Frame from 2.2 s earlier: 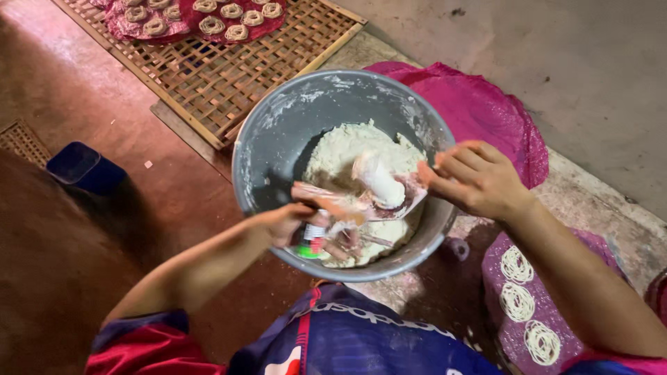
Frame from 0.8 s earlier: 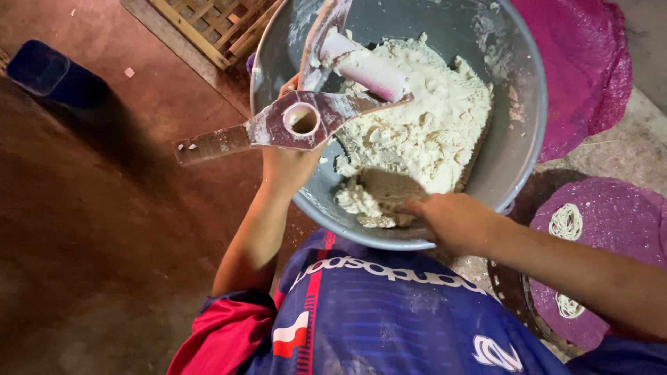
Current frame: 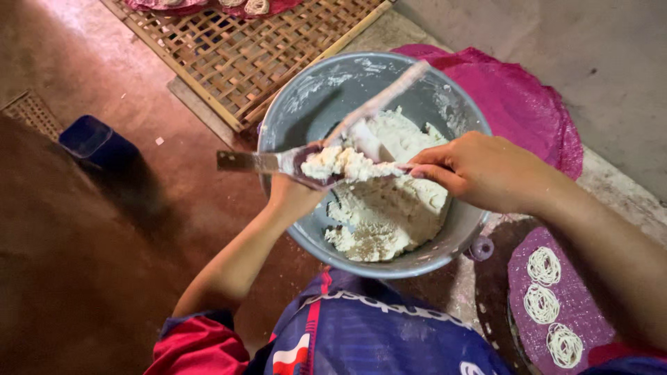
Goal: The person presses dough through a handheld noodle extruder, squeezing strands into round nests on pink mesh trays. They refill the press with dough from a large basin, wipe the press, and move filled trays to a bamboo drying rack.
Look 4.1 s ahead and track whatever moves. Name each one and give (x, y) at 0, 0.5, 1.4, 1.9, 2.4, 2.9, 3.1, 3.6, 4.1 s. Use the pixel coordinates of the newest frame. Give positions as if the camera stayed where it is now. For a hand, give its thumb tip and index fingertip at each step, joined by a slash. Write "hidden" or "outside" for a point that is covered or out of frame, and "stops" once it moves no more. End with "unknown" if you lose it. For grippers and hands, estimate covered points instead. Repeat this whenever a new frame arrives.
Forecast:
noodle press barrel with dark wooden handles: (311, 166) (315, 173) (315, 162) (317, 174) (267, 135) (409, 236) (440, 260) (538, 343) outside
white press plunger with floury wooden handles: (367, 117) (354, 133) (351, 99) (363, 134) (301, 83) (555, 208) (551, 276) (576, 328) outside
metal spoon: (386, 169) (354, 181) (381, 173) (365, 184) (394, 196) (388, 207) (386, 211) (381, 222) (381, 222)
round purple mesh sheet with noodle nests: (568, 297) (568, 297) (568, 297) (568, 297) (568, 297) (568, 297) (568, 297) (568, 297) (547, 302)
left hand: (346, 176)/(329, 146) (329, 184)/(325, 157) (325, 151)/(312, 117) (328, 186)/(332, 147) (295, 146)/(290, 118) (432, 269)/(445, 242) (450, 288)/(452, 260) (539, 338)/(554, 315) (560, 236)/(558, 233)
right hand: (417, 170)/(414, 166) (408, 203)/(389, 184) (399, 189)/(396, 187) (426, 206)/(414, 193) (437, 211)/(415, 199) (590, 212)/(592, 147) (551, 282)/(555, 243) outside/(568, 330) outside

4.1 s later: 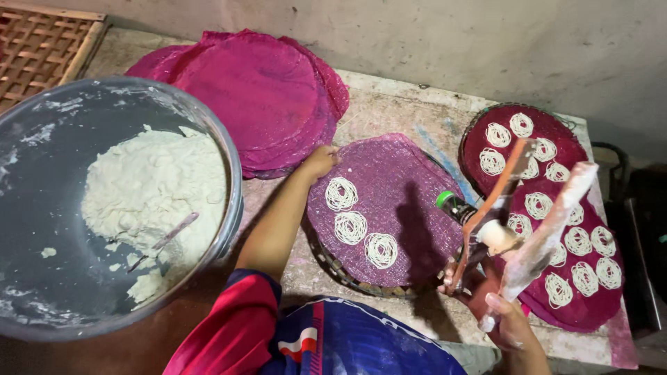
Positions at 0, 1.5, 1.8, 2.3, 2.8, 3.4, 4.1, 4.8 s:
noodle press barrel with dark wooden handles: (474, 221) (366, 200) (361, 203) (373, 197) (358, 197) (364, 167) (366, 157) (393, 211)
white press plunger with floury wooden handles: (532, 250) (388, 182) (382, 185) (394, 179) (384, 178) (380, 148) (384, 143) (414, 194)
left hand: (352, 155)/(356, 153) (313, 135)/(326, 136) (309, 137)/(322, 139) (340, 159)/(363, 186) (297, 130)/(336, 123) (304, 106)/(320, 113) (326, 109)/(352, 125) (336, 130)/(365, 131)
right hand: (483, 291)/(465, 252) (405, 206)/(411, 239) (408, 203)/(412, 241) (414, 199)/(415, 222) (418, 192)/(405, 223) (395, 164)/(405, 193) (406, 156)/(408, 174) (445, 204)/(433, 235)

